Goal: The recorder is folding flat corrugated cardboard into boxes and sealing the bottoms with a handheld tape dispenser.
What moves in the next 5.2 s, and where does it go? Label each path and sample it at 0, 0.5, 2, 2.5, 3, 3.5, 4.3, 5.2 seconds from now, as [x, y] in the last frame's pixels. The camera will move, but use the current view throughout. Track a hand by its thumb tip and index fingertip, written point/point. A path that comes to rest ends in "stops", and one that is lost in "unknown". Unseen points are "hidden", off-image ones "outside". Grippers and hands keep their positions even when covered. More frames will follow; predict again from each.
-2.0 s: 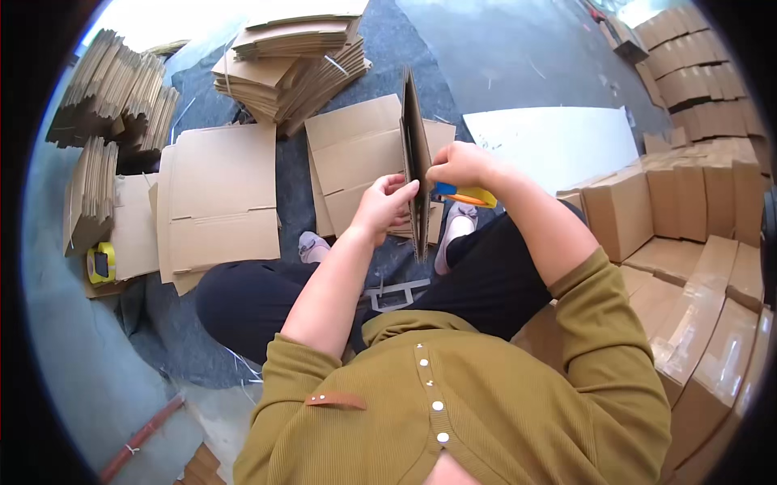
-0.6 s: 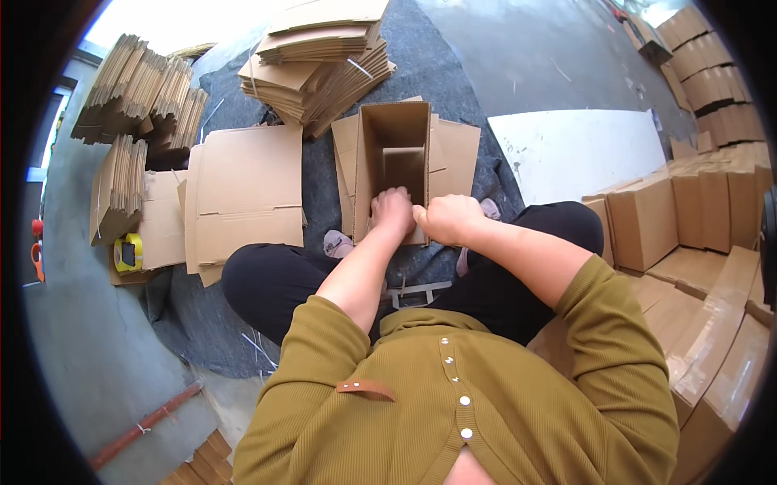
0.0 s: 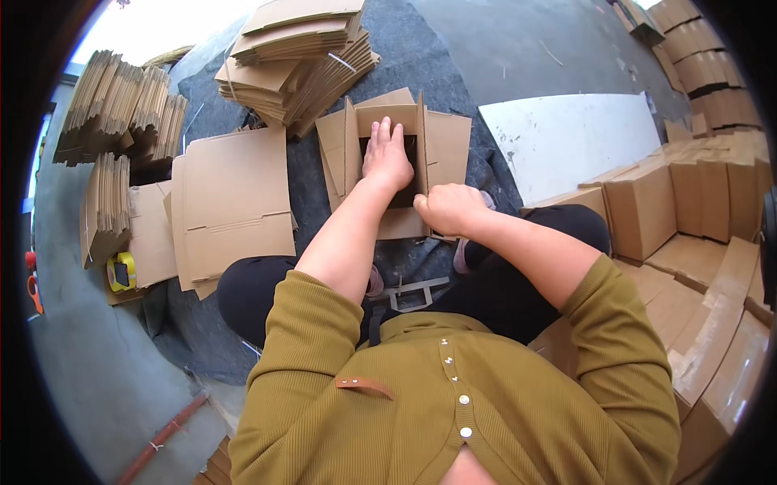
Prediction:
brown cardboard box: [387, 164] [397, 166] [391, 176] [394, 172] [390, 174] [392, 178] [398, 178] [389, 178]
blue and orange tape dispenser: hidden [476, 213] [442, 160] [444, 155] [442, 155] [440, 153] [448, 147] [438, 157]
left hand: [400, 161]/[399, 130] [421, 163]/[370, 142] [403, 257]/[401, 189] [426, 218]/[400, 171] unknown
right hand: [423, 202]/[439, 214] [404, 211]/[426, 167] [401, 135]/[421, 111] [403, 137]/[420, 112] [409, 139]/[419, 110] [414, 140]/[416, 109] [415, 146]/[412, 116] [410, 149]/[407, 118]

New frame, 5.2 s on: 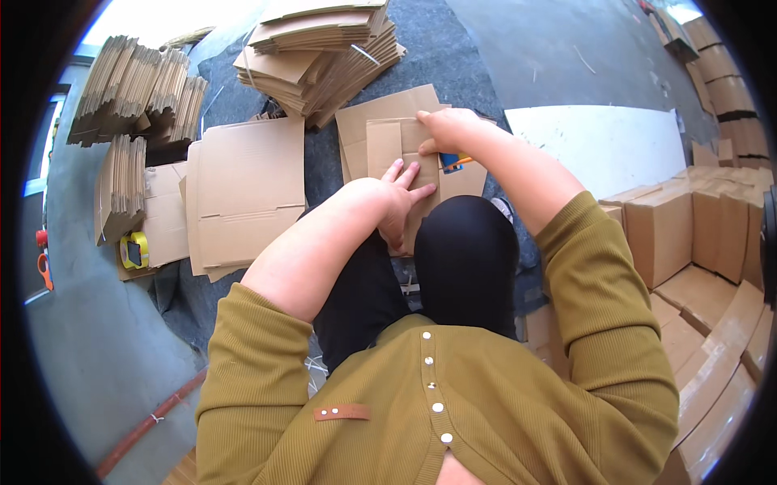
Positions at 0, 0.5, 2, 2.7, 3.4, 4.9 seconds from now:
blue and orange tape dispenser: [454, 161] [457, 161] [449, 129] [455, 127] [452, 129] [481, 162]
left hand: [395, 251]/[430, 186] [404, 188]/[424, 165] [343, 132]/[345, 137] [370, 144]/[368, 130] [407, 132]/[411, 125] [365, 120]/[381, 128]
right hand: [425, 152]/[424, 118] [434, 153]/[425, 115] [458, 115]/[476, 118] [464, 114]/[480, 117] [461, 118]/[476, 121] [453, 168]/[444, 142]

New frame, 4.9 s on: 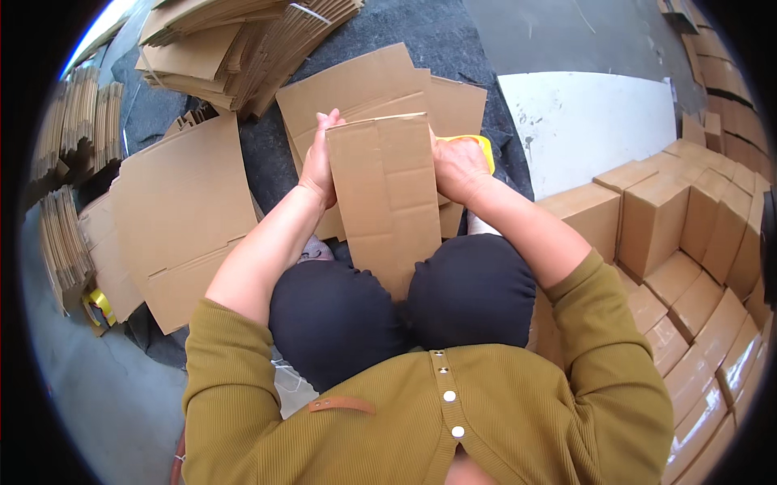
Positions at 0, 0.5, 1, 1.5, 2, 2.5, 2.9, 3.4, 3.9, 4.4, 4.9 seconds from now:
brown cardboard box: [385, 194] [390, 235] [389, 208] [392, 215] [392, 206] [358, 397] [358, 397] [358, 397] [358, 397] [358, 397] [388, 361]
blue and orange tape dispenser: [474, 153] [555, 122] [498, 239] [510, 177] [528, 165] [553, 260] [540, 301] [495, 310] [448, 259] [449, 265] [456, 257]
left hand: [317, 113]/[339, 113] [325, 218]/[321, 184] [422, 221]/[387, 168] [421, 224]/[394, 183] [432, 252]/[419, 220] [408, 315]/[445, 297] [388, 388]/[437, 374] [392, 291]/[399, 286] [353, 234]/[355, 236] [366, 260]/[352, 243] [436, 279]/[393, 247]
right hand: [438, 162]/[425, 126] [573, 108]/[577, 98] [550, 227]/[538, 167] [556, 149]/[547, 125] [579, 137]/[564, 122] [632, 265]/[608, 235] [607, 318]/[590, 281] [506, 316]/[520, 285] [454, 269]/[474, 238] [455, 269]/[477, 243] [458, 263]/[481, 235]

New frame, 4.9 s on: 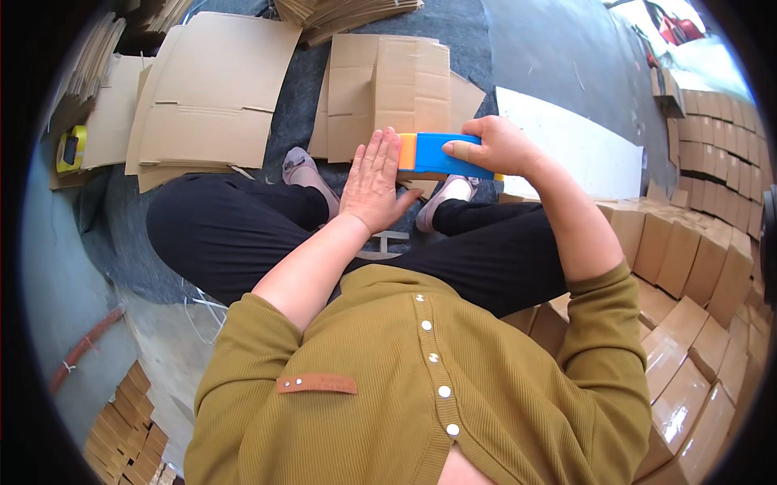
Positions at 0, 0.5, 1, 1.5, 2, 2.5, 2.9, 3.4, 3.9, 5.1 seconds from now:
blue and orange tape dispenser: [447, 154] [501, 160] [477, 159] [468, 166] [471, 176] [473, 195] [459, 172] [538, 96] [505, 114] [463, 142]
left hand: [416, 194]/[396, 134] [408, 195]/[394, 140] [398, 197]/[400, 143] [394, 195]/[403, 141] [387, 145]/[383, 138] [358, 74]/[348, 81] [380, 53]/[347, 55] [347, 74]/[340, 86] [440, 65]/[456, 88] [382, 113]/[386, 121]
right hand: [450, 148]/[469, 147] [512, 155]/[528, 161] [482, 156]/[499, 158] [436, 173]/[436, 137] [444, 180]/[447, 151] [442, 196]/[450, 193] [457, 171]/[464, 170] [563, 88]/[558, 87] [550, 111]/[536, 101] [480, 130]/[489, 137]

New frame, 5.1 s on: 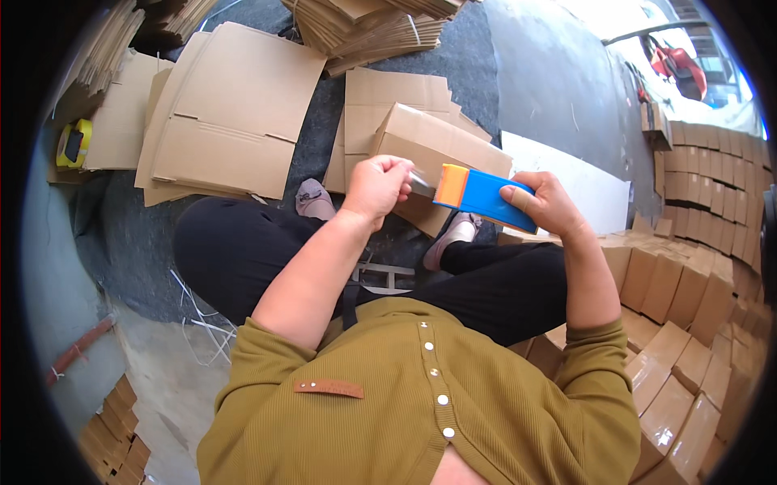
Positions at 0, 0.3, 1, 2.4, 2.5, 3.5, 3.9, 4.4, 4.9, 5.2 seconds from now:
brown cardboard box: [437, 155] [437, 155] [431, 159] [456, 165] [457, 164] [448, 166] [453, 166] [460, 166] [433, 161] [428, 160]
blue and orange tape dispenser: [486, 196] [470, 154] [442, 152] [528, 203] [529, 204] [557, 225] [530, 213] [498, 195] [497, 220] [498, 215]
left hand: [411, 161]/[414, 168] [381, 106]/[373, 116] [380, 130]/[372, 128] [441, 163]/[431, 118] [441, 164]/[431, 117] [489, 208]/[499, 162] unknown
right hand: [503, 188]/[507, 192] [479, 141]/[494, 155] [448, 143]/[468, 150] [537, 198]/[545, 210] [539, 199]/[547, 211] [565, 218]/[570, 229] [535, 208]/[543, 213] [491, 200]/[490, 203] [470, 213]/[474, 201] [499, 176]/[500, 190]

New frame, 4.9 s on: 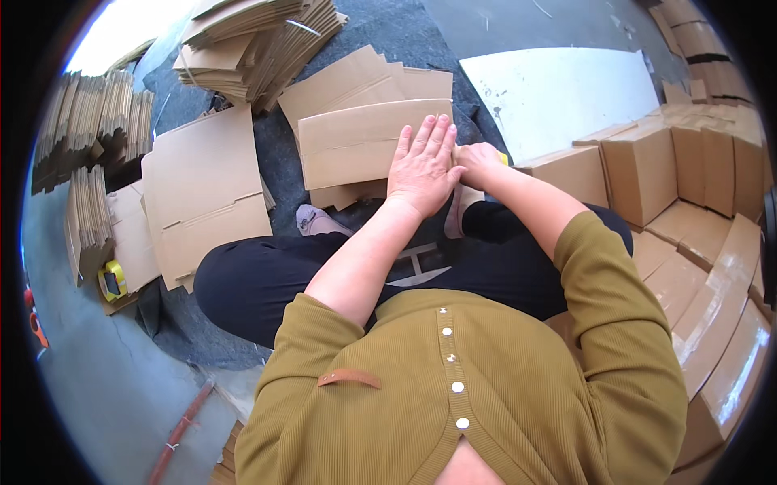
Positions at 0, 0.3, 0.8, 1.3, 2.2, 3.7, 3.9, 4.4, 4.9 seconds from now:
brown cardboard box: [375, 143] [374, 142] [364, 137] outside [593, 179] hidden hidden hidden hidden
blue and orange tape dispenser: [492, 159] [478, 159] [467, 166] [566, 98] [516, 207] [547, 98] [443, 73] [408, 134] [396, 143]
flat cardboard box blank: [209, 194] [209, 194] [209, 194] [209, 194] [209, 194] [355, 115] [322, 126] [349, 156] [344, 157]
left hand: [461, 164]/[452, 124] [444, 159]/[440, 129] [290, 177]/[269, 170] [263, 36]/[268, 26] [541, 140]/[547, 126] [366, 174]/[357, 177] [371, 180]/[359, 164] [399, 200]/[366, 170] [355, 149]/[356, 146]
right hand: [458, 166]/[459, 150] [453, 118]/[470, 129] [428, 129]/[447, 138] [567, 75]/[583, 71] [527, 200]/[526, 200] [582, 74]/[567, 64] [446, 54]/[441, 56] [355, 120]/[380, 121] [348, 136]/[367, 129]

